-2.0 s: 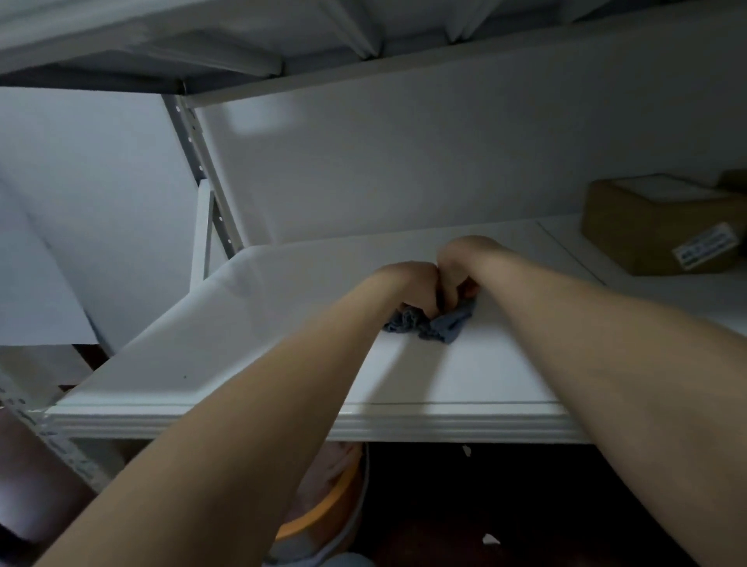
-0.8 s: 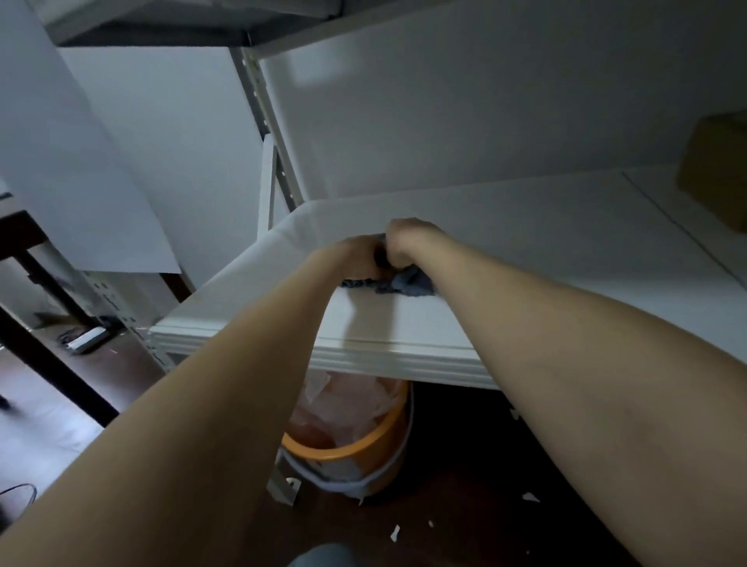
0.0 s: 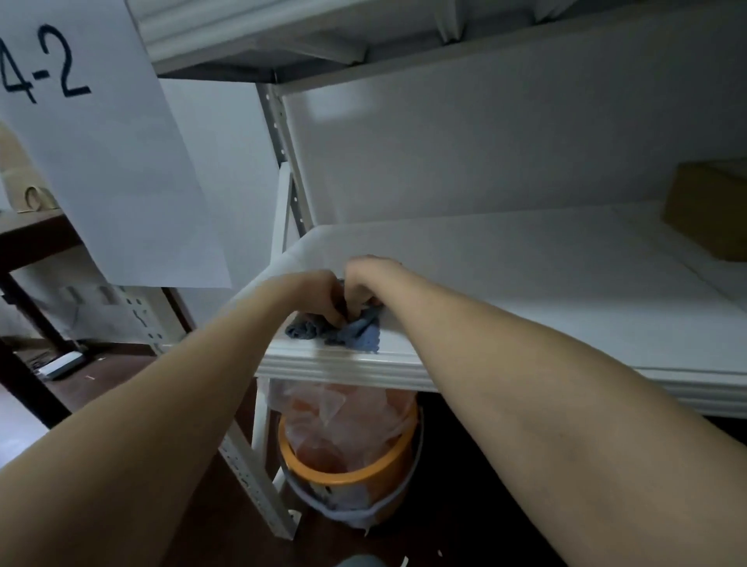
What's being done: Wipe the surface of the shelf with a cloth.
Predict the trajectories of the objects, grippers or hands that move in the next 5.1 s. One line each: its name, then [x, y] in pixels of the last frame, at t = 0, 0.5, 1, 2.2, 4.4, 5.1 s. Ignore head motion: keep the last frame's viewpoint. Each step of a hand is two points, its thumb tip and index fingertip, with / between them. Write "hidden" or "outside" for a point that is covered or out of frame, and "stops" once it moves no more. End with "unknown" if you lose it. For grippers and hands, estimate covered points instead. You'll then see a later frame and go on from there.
blue cloth: [341, 327] [621, 326] [660, 300] [601, 238] [607, 310] outside
left hand: [339, 327]/[338, 317] [627, 327]/[612, 306] [663, 309]/[654, 277] [610, 255]/[589, 253] [592, 296]/[580, 299] [730, 314]/[735, 308]
right hand: [354, 316]/[360, 306] [647, 294]/[673, 297] [665, 266]/[671, 262] [616, 238]/[615, 226] [583, 275]/[612, 280] [746, 307]/outside

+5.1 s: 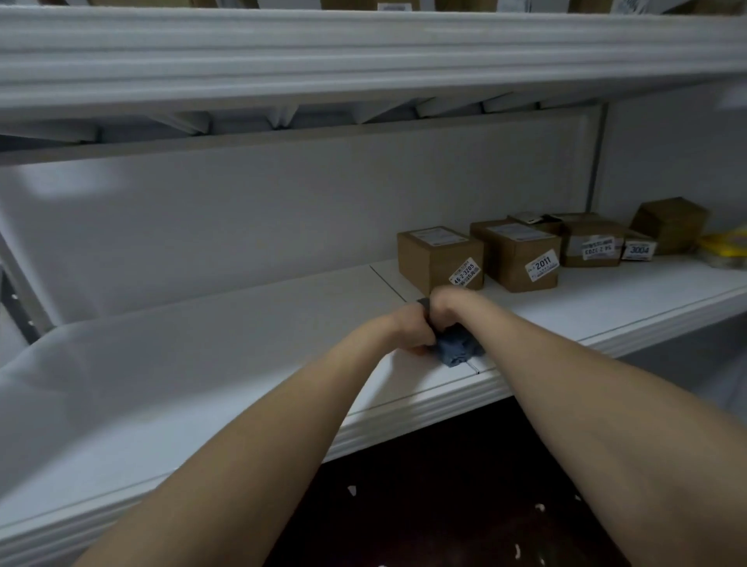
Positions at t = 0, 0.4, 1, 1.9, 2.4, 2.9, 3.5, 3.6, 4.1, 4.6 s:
blue cloth: [452, 340] [459, 346] [493, 334] [485, 320] stops
cardboard box with tilted label 3205: [440, 260] [440, 260] [440, 260] [403, 271] [200, 310] [185, 328] stops
cardboard box labeled 2011: [516, 254] [516, 254] [516, 254] [516, 254] [516, 254] [516, 254] [530, 247] [526, 248] [487, 257] [351, 286]
left hand: [428, 342]/[433, 335] [432, 339]/[435, 331] [475, 333]/[472, 322] [398, 249]/[383, 257] [161, 286]/[155, 299] [250, 259]/[229, 246] [511, 249]/[501, 248] [525, 249]/[518, 243] [490, 251]/[476, 253] [342, 269]/[340, 276]
right hand: [438, 334]/[443, 328] [437, 328]/[442, 327] [475, 309]/[480, 301] [417, 245]/[420, 251] [210, 288]/[228, 281] [266, 265]/[273, 274] [512, 228]/[535, 217] [516, 233]/[555, 219] [488, 239]/[493, 244] [363, 263]/[363, 268]

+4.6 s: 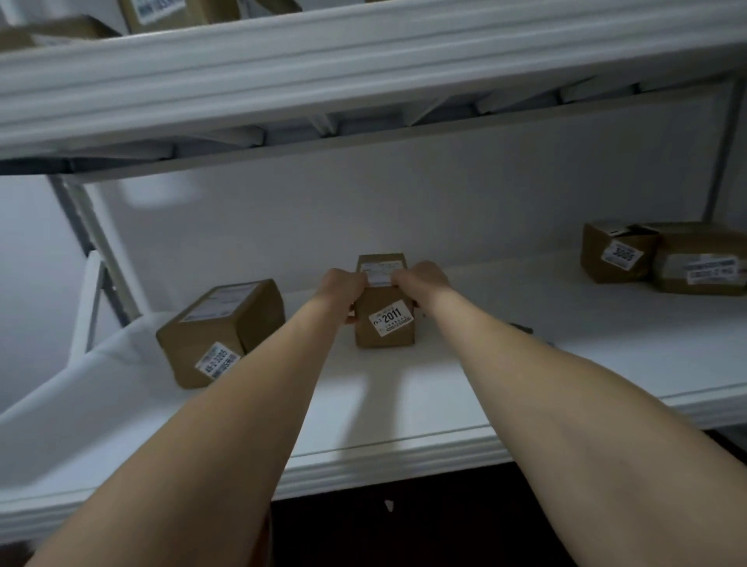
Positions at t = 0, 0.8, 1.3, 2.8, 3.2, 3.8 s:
blue cloth: [523, 331] [523, 331] [527, 369] [615, 372] stops
cardboard box labeled 2011: [383, 300] [354, 306] [344, 304] stops
small torn box labeled 3005: [617, 251] [617, 251] [617, 251] [628, 251] [631, 252] [515, 250]
left hand: [370, 283]/[369, 291] [306, 278]/[308, 267] [528, 348]/[510, 336] [632, 238]/[611, 226] [631, 243]/[628, 241] [505, 237]/[504, 240]
right hand: [395, 277]/[396, 282] [358, 268]/[378, 279] [559, 295]/[563, 297] [632, 233]/[631, 237] [634, 232]/[631, 236] [531, 234]/[539, 238]

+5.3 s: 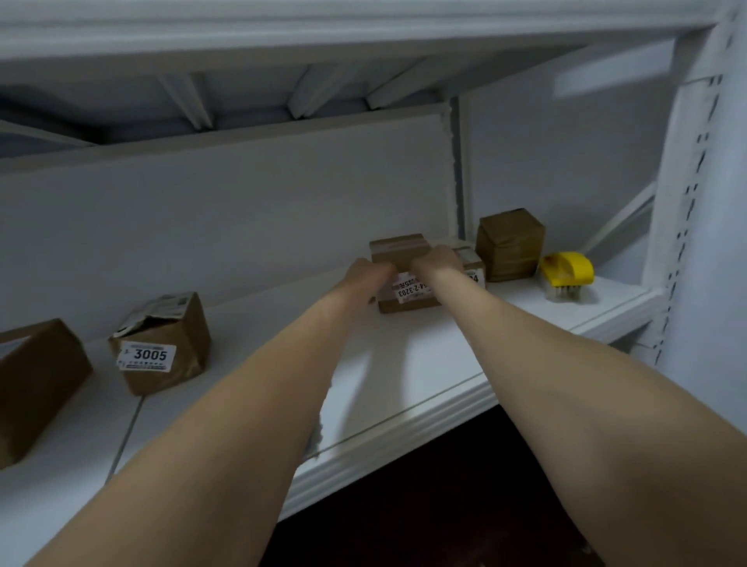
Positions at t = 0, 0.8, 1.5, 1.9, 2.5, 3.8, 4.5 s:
taped box labeled 54-2-3203: [405, 274] [282, 297] stops
tiny box labeled 3004: [472, 268] [472, 268] [461, 273] [442, 277] [417, 277] [377, 278] [397, 250]
left hand: [399, 269]/[392, 274] [306, 254]/[305, 249] [412, 298]/[408, 291] [404, 301]/[403, 293] [381, 296]/[377, 286] [394, 282]/[404, 286] [486, 254]/[469, 250]
right hand: [418, 267]/[419, 276] [358, 268]/[382, 255] [432, 282]/[452, 263] [435, 281]/[448, 258] [404, 276]/[421, 263] [413, 248]/[417, 237] [499, 225]/[531, 212]

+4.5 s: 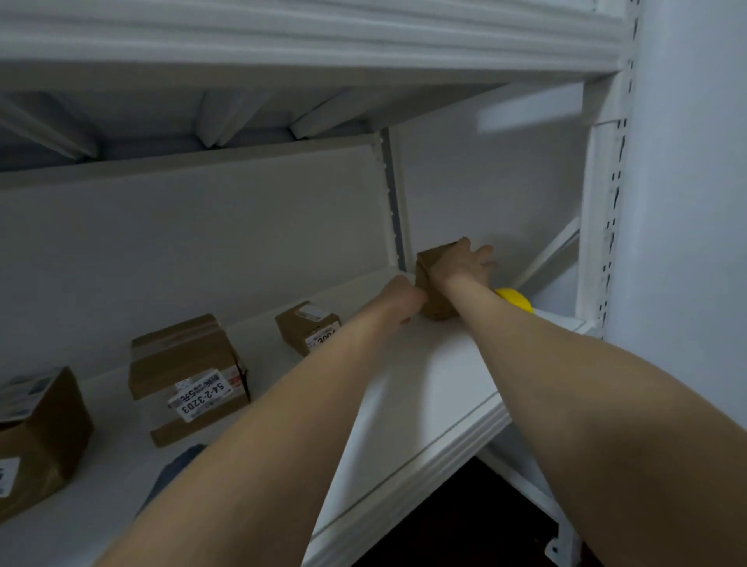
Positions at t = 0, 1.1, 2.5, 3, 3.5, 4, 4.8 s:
cube-shaped brown cardboard box: [441, 281] [384, 286] [377, 275] [386, 286] [392, 292] [391, 293] [393, 287]
left hand: [425, 294]/[408, 289] [367, 283]/[367, 284] [373, 266]/[360, 266] [376, 290]/[372, 293] [394, 275]/[392, 282] [385, 286]/[386, 292] [355, 281]/[348, 296]
right hand: [436, 262]/[467, 246] [420, 251]/[429, 252] [381, 258]/[392, 261] [400, 260]/[407, 277] [425, 268]/[435, 277] [402, 258]/[412, 268] [355, 295]/[355, 301]

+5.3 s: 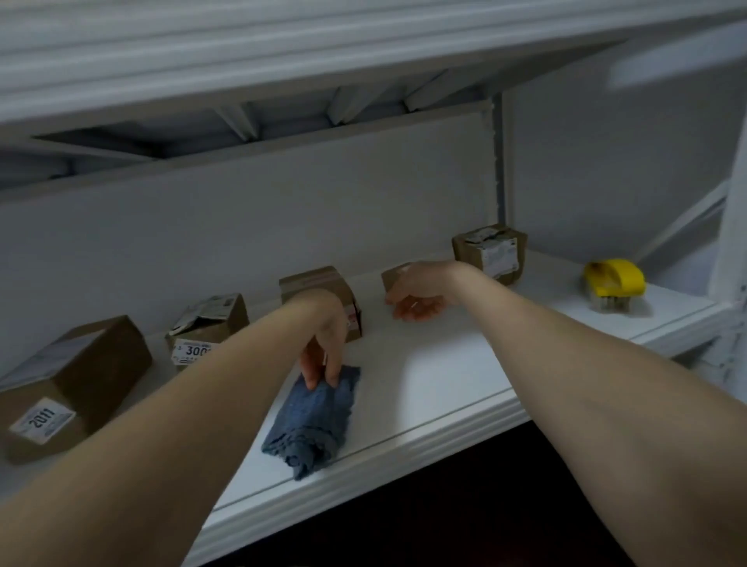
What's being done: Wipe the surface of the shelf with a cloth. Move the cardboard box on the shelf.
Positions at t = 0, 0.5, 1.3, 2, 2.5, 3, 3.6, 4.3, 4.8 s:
blue cloth: [313, 419] [456, 334] [519, 316] [558, 317] [609, 317] [707, 315] outside outside outside
yellow scrub brush: [614, 284] [614, 284] [602, 288] [589, 285] [630, 299] outside outside outside outside
left hand: [333, 384]/[317, 381] [472, 328]/[468, 322] [534, 302]/[534, 292] [559, 278]/[544, 283] unknown
right hand: [386, 301]/[392, 300] [486, 304]/[487, 310] [579, 263]/[594, 259] [580, 256]/[574, 258] [618, 282]/[616, 279] outside outside outside outside

